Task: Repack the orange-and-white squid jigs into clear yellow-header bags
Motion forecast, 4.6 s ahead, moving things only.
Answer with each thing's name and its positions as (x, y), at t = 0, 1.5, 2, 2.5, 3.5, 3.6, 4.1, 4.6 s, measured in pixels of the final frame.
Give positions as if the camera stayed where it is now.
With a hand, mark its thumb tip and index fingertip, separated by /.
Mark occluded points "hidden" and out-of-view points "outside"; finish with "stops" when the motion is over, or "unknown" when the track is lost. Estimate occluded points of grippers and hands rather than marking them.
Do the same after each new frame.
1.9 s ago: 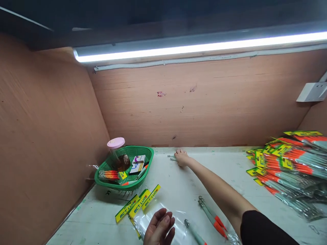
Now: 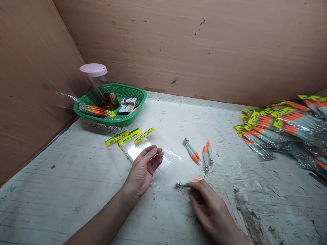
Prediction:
clear bag with yellow header: (156, 152) (159, 160) (155, 157) (157, 156) (167, 161) stops
orange-and-white squid jig: (189, 184) (193, 193) (184, 193) (186, 184) (168, 174) (169, 172) (173, 170) (170, 163)
left hand: (156, 150)/(154, 147) (156, 148)/(155, 151) (154, 148)/(153, 151) (163, 153)/(162, 155) (167, 156)/(174, 160) (167, 156)/(175, 160) (166, 157)/(177, 160) (171, 162)/(177, 155)
right hand: (193, 198)/(187, 190) (219, 223)/(206, 204) (206, 224)/(199, 208) (189, 210)/(180, 201) (191, 203)/(174, 192) (194, 199)/(177, 187) (195, 189)/(182, 181) (200, 183)/(194, 174)

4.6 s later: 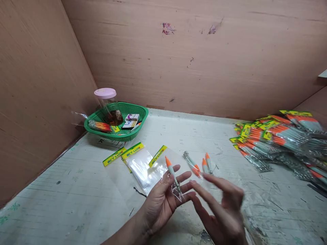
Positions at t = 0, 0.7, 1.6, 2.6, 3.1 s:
clear bag with yellow header: (170, 174) (157, 171) (156, 171) (165, 173) (168, 177)
orange-and-white squid jig: (172, 174) (154, 170) (148, 166) (161, 174) (165, 181)
orange-and-white squid jig: (193, 163) (194, 165) (192, 173) (183, 196) (175, 184)
left hand: (173, 173)/(178, 167) (154, 161)/(160, 155) (148, 158)/(155, 152) (164, 164)/(170, 163) (165, 168)/(175, 166)
right hand: (200, 192)/(194, 183) (197, 164)/(199, 166) (193, 186)/(191, 186) (207, 227)/(186, 209) (193, 212)/(183, 207)

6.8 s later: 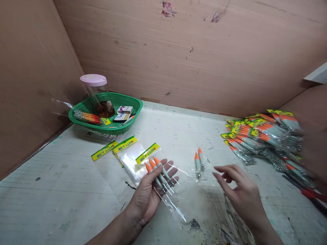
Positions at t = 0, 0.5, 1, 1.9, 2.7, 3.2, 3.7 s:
clear bag with yellow header: (160, 177) (162, 175) (163, 174) (169, 179) stops
orange-and-white squid jig: (154, 178) (156, 177) (156, 176) (163, 185) (161, 185) (163, 186) (163, 187)
orange-and-white squid jig: (159, 174) (160, 174) (161, 175) (167, 183) stops
orange-and-white squid jig: (164, 172) (166, 172) (166, 171) (172, 180) stops
orange-and-white squid jig: (198, 165) (196, 169) (191, 171) (179, 175) (176, 178) stops
orange-and-white squid jig: (201, 158) (201, 158) (201, 158) (201, 158) (199, 156) (208, 180) hidden
left hand: (163, 166)/(165, 162) (162, 165)/(167, 161) (164, 166)/(167, 161) (172, 173)/(177, 169) (170, 174)/(172, 168) (176, 178)/(176, 171) (176, 179)/(177, 171)
right hand: (216, 177)/(214, 175) (206, 184)/(200, 179) unknown

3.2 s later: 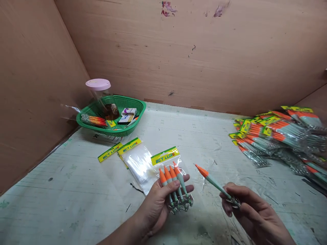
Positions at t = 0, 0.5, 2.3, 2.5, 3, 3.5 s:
orange-and-white squid jig: (181, 181) (181, 182) (178, 175) (179, 175) (177, 174) (177, 178)
orange-and-white squid jig: (215, 183) hidden (205, 169) stops
left hand: (180, 181)/(180, 173) (181, 182)/(181, 174) (176, 178)/(174, 164) (176, 179)/(175, 164) (178, 180)/(176, 164) (178, 181)/(179, 174)

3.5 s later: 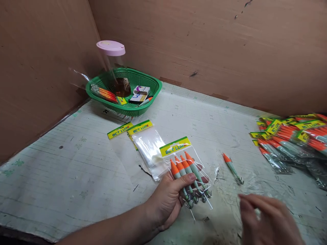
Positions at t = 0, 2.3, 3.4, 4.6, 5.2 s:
clear bag with yellow header: (186, 174) (189, 176) (205, 186) stops
orange-and-white squid jig: (180, 182) (179, 182) (193, 177) (194, 178) hidden
orange-and-white squid jig: (185, 179) (185, 180) (200, 177) (200, 178) hidden
orange-and-white squid jig: (191, 176) (190, 179) (206, 178) (207, 179) hidden
orange-and-white squid jig: (196, 171) (196, 176) (211, 181) (212, 181) hidden
orange-and-white squid jig: (232, 168) (206, 187) (213, 191) (214, 185) hidden
left hand: (197, 174)/(196, 166) (199, 173)/(201, 170) (214, 214)/(225, 193) (213, 208)/(222, 211) (205, 207)/(220, 187)

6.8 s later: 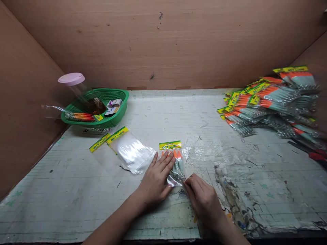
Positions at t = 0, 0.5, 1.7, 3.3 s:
clear bag with yellow header: (173, 165) (172, 167) (172, 165) (174, 182)
orange-and-white squid jig: hidden hidden (165, 168) (166, 183)
orange-and-white squid jig: hidden hidden (169, 167) (170, 182)
orange-and-white squid jig: hidden hidden (172, 166) (174, 182)
orange-and-white squid jig: hidden hidden (176, 166) (178, 181)
orange-and-white squid jig: hidden hidden (180, 165) (182, 180)
left hand: (173, 182)/(178, 159) (172, 181)/(179, 163) (167, 190)/(160, 175) (164, 202)/(166, 210)
right hand: (188, 183)/(185, 190) (188, 182)/(184, 186) (212, 186)/(211, 193) (193, 197)/(193, 204)

